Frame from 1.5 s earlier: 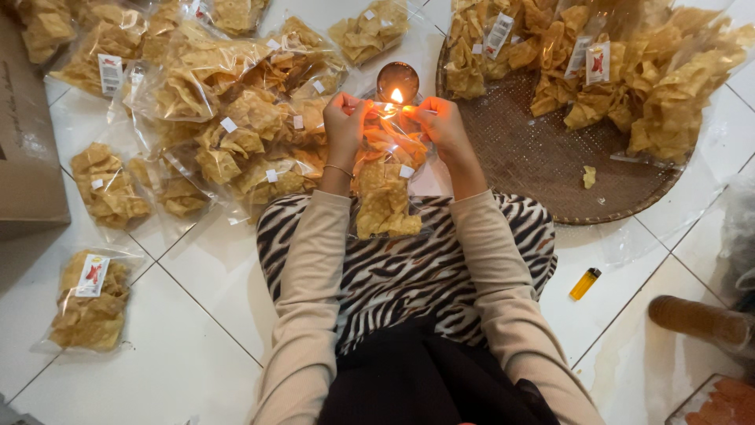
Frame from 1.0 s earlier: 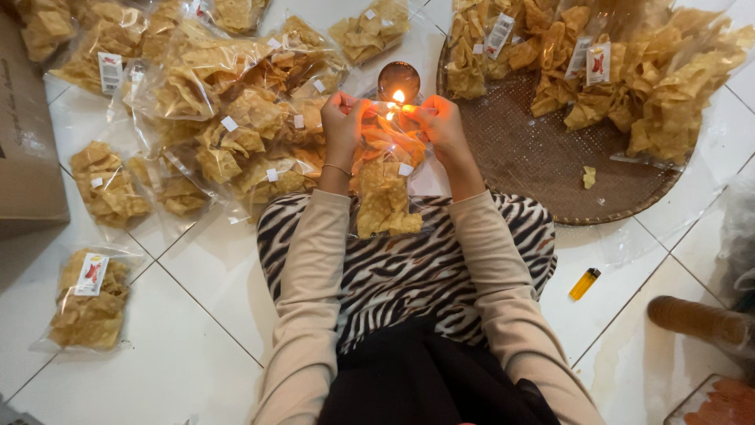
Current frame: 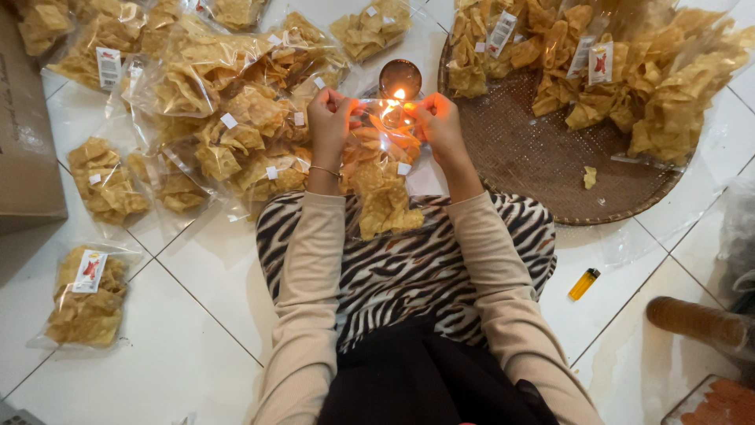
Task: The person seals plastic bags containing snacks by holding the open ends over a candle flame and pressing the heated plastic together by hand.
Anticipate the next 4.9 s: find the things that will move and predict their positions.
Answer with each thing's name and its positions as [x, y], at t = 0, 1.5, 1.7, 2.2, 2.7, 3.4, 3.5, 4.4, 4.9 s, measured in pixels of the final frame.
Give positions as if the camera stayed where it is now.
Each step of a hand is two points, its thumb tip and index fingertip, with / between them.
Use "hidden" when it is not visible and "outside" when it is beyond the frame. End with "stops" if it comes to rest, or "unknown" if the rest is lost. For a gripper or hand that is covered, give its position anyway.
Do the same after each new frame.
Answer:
clear plastic bag of yellow chips: [383, 178] [381, 183] [381, 184] [380, 183] [380, 185] [379, 187] [379, 187] [391, 190] [388, 204]
left hand: [353, 97]/[345, 105] [338, 107]/[335, 113] [338, 108]/[336, 113] [334, 108]/[334, 112] [333, 112]/[330, 118] [334, 116]/[328, 120] [335, 116]/[329, 120] [353, 119]/[345, 127] [356, 136]/[346, 147]
right hand: [411, 108]/[419, 111] [409, 113]/[410, 117] [409, 110]/[412, 116] [408, 110]/[410, 115] [406, 109]/[409, 118] [403, 110]/[408, 119] [403, 110]/[406, 119] [450, 132]/[426, 112] [424, 154]/[410, 125]

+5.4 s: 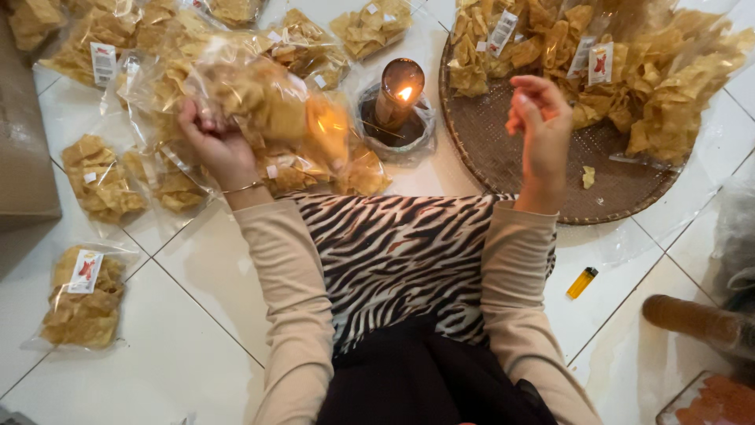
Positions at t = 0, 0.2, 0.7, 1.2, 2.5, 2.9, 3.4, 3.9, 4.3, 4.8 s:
clear plastic bag of yellow chips: [269, 109] [250, 74] [315, 61] stops
clear plastic bag of yellow chips: [470, 47] [470, 47] [470, 47] [470, 47] [480, 25] [503, 25] [571, 9] [475, 132] [460, 170] [444, 198]
left hand: [186, 104]/[195, 120] [208, 95]/[219, 102] [266, 98]/[228, 78] [304, 109]/[282, 99] [328, 110]/[311, 99] [324, 107]/[308, 96] [385, 143]/[384, 135] [466, 197]/[437, 124] [460, 204]/[448, 137] [447, 193]/[442, 160]
right hand: [518, 99]/[514, 86] [545, 91]/[541, 83] [543, 92]/[539, 86] [533, 86]/[529, 80] [456, 71]/[496, 45] [467, 76]/[479, 57] [511, 61]/[552, 34] [445, 186]/[483, 131] [476, 174]/[475, 150] [442, 192]/[448, 188]

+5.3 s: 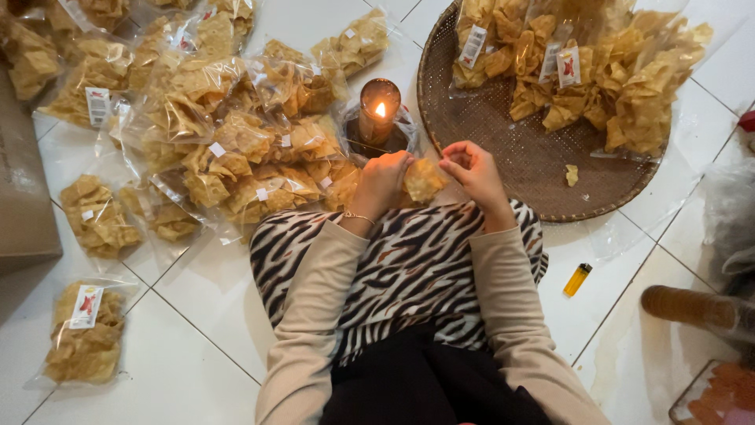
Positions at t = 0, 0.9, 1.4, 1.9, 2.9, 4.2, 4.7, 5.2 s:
clear plastic bag of yellow chips: [422, 182] [416, 172] [406, 194] [405, 195] [404, 195] [384, 163] [378, 154] [377, 150]
left hand: [412, 162]/[410, 162] [395, 149]/[390, 152] [383, 179]/[379, 179] [410, 181]/[391, 177] [380, 182]/[374, 189] [377, 136]/[374, 134] [367, 126]/[358, 126] [362, 124]/[354, 122]
right hand: [443, 163]/[445, 156] [462, 139]/[456, 145] [436, 168]/[436, 171] [434, 164]/[436, 168] [419, 174]/[417, 164] [391, 133]/[392, 135] stops

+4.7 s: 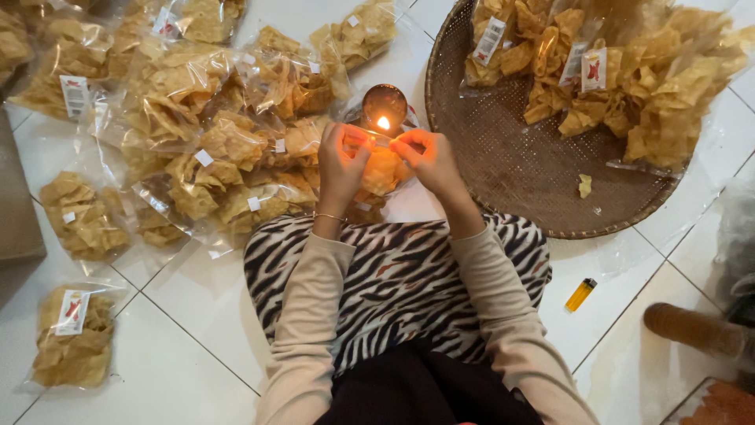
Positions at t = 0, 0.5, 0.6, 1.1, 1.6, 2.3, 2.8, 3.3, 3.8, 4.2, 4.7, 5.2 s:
clear plastic bag of yellow chips: [382, 169] [381, 165] [380, 165] [382, 167] [388, 169] [394, 173] [397, 175] [399, 176] [400, 178] [400, 178] [402, 180] [395, 190]
left hand: [371, 140]/[361, 140] [366, 137]/[357, 135] [365, 137]/[356, 134] [369, 141]/[357, 138] [372, 142]/[359, 137] [374, 144]/[363, 140] [378, 146]/[366, 142] [377, 147]/[366, 146] [381, 144]/[367, 149] [380, 144]/[367, 150] [382, 145]/[369, 153] [384, 156]/[373, 165]
right hand: [395, 146]/[395, 147] [393, 142]/[393, 144] [394, 142]/[393, 143] [396, 145]/[397, 147] [402, 148]/[403, 148] [409, 153]/[411, 154] [415, 155]/[416, 155] [419, 157]/[418, 158] [422, 160]/[422, 161] [424, 160]/[423, 162] [426, 163]/[425, 164] [408, 186]/[388, 156]

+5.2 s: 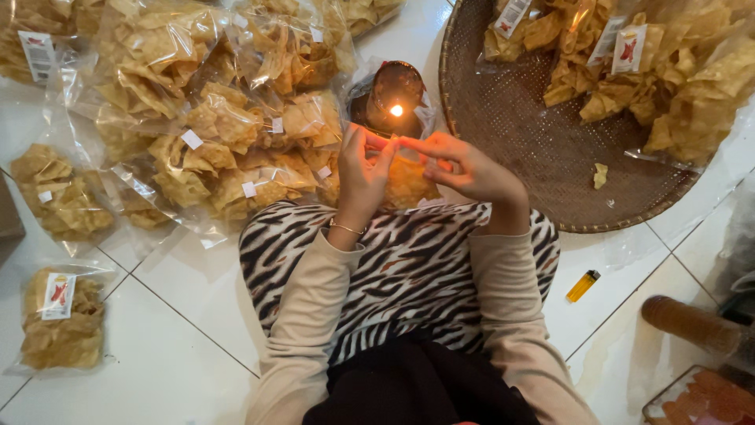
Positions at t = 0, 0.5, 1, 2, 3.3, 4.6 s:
clear plastic bag of yellow chips: [408, 179] [408, 180] [399, 173] [393, 156] [383, 153] [374, 149]
left hand: [397, 139]/[384, 148] [401, 142]/[387, 149] [392, 145]/[388, 143] [379, 122]/[371, 128] [365, 118]/[358, 123] [352, 113]/[344, 118]
right hand: [423, 176]/[403, 139] [411, 186]/[399, 132] [414, 148]/[414, 142] [410, 127]/[412, 132] stops

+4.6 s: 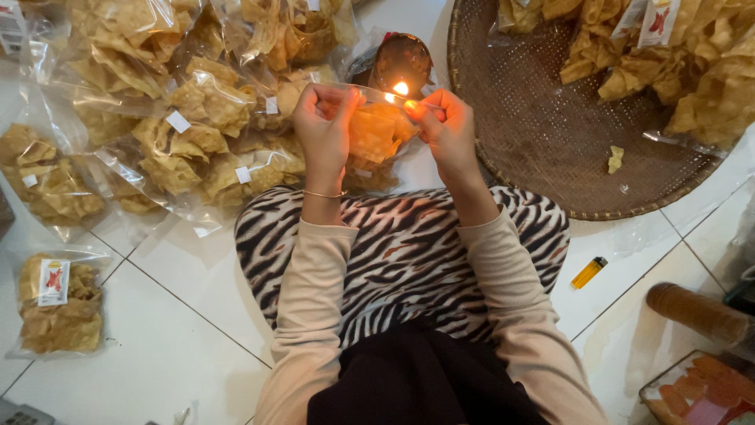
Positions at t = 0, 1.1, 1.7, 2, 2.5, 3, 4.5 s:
clear plastic bag of yellow chips: [376, 131] [367, 131] [361, 130] [361, 131] [363, 164] [370, 170] [390, 141]
left hand: [352, 91]/[344, 96] [339, 90]/[328, 95] [332, 92]/[321, 97] [332, 93]/[320, 98] [344, 123]/[334, 124] [353, 132]/[345, 133] [375, 98]/[365, 102]
right hand: [412, 106]/[421, 119] [409, 108]/[418, 115] [407, 109]/[416, 114] [408, 110]/[414, 114] [409, 172]/[401, 146] [400, 176]/[393, 145] [421, 118]/[421, 119]

